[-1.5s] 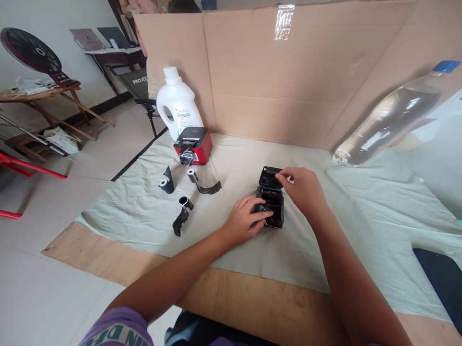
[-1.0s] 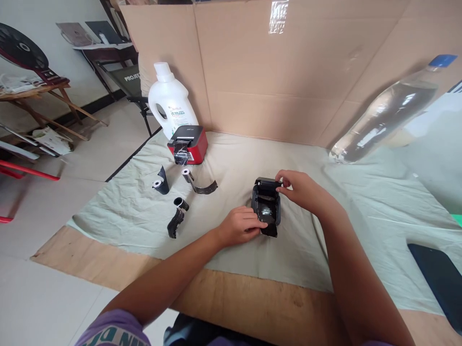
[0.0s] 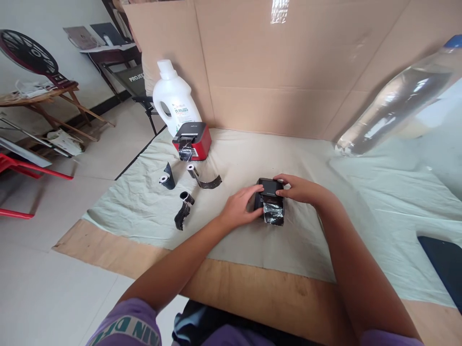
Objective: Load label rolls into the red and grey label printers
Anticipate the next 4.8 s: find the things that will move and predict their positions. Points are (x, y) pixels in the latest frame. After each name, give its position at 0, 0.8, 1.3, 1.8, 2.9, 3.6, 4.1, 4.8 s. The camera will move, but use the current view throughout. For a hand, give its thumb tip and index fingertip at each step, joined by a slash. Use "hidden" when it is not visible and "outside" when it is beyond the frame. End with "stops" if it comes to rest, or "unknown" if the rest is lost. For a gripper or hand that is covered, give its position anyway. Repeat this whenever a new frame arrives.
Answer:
dark grey label printer: (270, 200) (270, 200) (270, 199) (270, 199) (300, 186) (372, 173) (374, 176) (367, 175)
left hand: (262, 210)/(264, 187) (257, 201)/(261, 188) (257, 203)/(264, 193) (258, 198)/(259, 185) (297, 182)/(286, 167) (373, 170)/(362, 164) (360, 175)/(358, 163) (290, 196)/(297, 191)
right hand: (277, 192)/(272, 183) (277, 189)/(274, 181) (275, 192)/(273, 181) (280, 191)/(277, 184) (288, 202)/(308, 184) (359, 184)/(380, 178) (357, 185)/(384, 179) (375, 174)/(374, 167)

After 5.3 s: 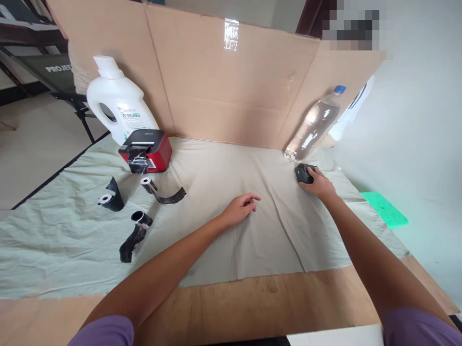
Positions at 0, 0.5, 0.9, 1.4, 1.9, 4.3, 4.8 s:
red label printer with black lid: (147, 151) (147, 151) (147, 151) (147, 151) (147, 151) (235, 184) (241, 191)
left hand: (255, 205)/(261, 202) (255, 204)/(261, 202) (254, 203)/(261, 202) (255, 204)/(262, 204) (254, 204)/(262, 203) (220, 194)/(215, 174) (228, 206)/(218, 185)
right hand: (300, 183)/(308, 168) (305, 179)/(318, 163) (303, 179)/(324, 162) (300, 170)/(324, 158) (300, 169)/(314, 164) (239, 205)/(249, 172) (243, 216)/(254, 184)

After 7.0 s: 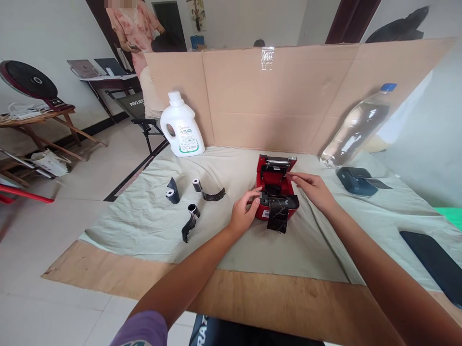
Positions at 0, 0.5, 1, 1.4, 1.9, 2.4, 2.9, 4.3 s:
red label printer with black lid: (276, 192) (275, 192) (269, 191) (268, 195) (271, 191) stops
black label roll with white core: (277, 199) (273, 197) (279, 176) (221, 151) (195, 153) (182, 153) (190, 165) (196, 171)
right hand: (292, 176)/(284, 173) (270, 191)/(269, 190) (285, 164)/(274, 168) (221, 144)/(225, 151) (193, 142)/(191, 148) (178, 147)/(181, 150) (191, 174)/(189, 165) unknown

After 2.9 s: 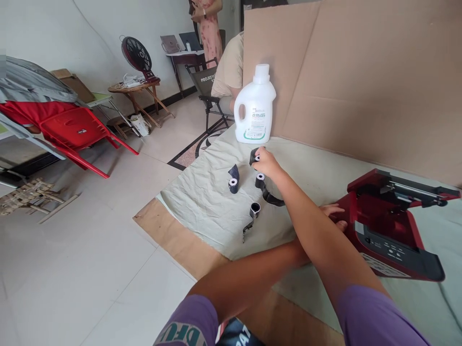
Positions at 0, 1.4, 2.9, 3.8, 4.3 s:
red label printer with black lid: (393, 229) (396, 234) (398, 235) (391, 236) (380, 235)
black label roll with white core and long tail: (260, 182) hidden (394, 261) hidden hidden
black label roll with white core: (257, 157) (265, 168) stops
left hand: (349, 225)/(348, 212) (377, 263)/(366, 234) (377, 274)/(402, 276) (381, 260)/(376, 229) (282, 171)/(282, 158)

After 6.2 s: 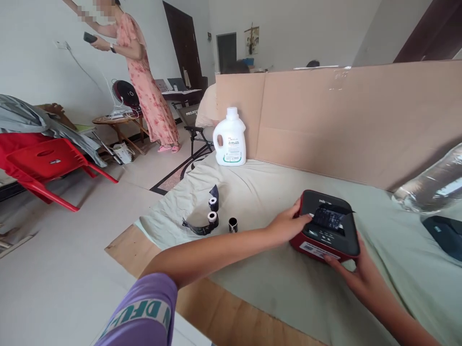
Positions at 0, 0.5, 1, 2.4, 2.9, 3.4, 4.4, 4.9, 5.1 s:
dark grey label printer: (445, 235) (445, 235) (445, 235) (411, 233) (337, 239) (332, 245) (328, 244) (330, 246) (331, 246)
red label printer with black lid: (326, 228) (235, 170) stops
left hand: (314, 214)/(310, 197) (229, 164)/(231, 158) (227, 164)/(228, 161) outside/(376, 324) (304, 249)/(314, 230) (300, 247)/(312, 231) (300, 247)/(310, 233) (301, 240)/(312, 232) (302, 239)/(312, 231)

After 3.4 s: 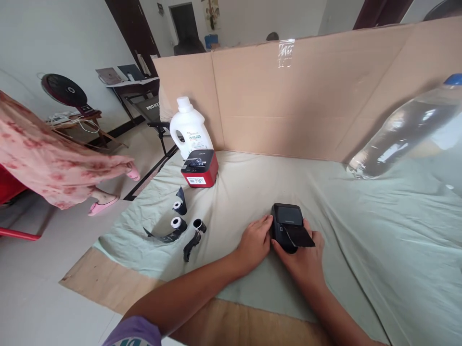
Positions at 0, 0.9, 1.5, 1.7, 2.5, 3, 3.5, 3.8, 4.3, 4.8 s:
left hand: (265, 232)/(275, 216) (266, 232)/(275, 217) (266, 226)/(276, 216) (266, 224)/(275, 215) (268, 226)/(275, 214) (265, 225)/(274, 214) (267, 223)/(274, 214) (280, 228)/(280, 213) stops

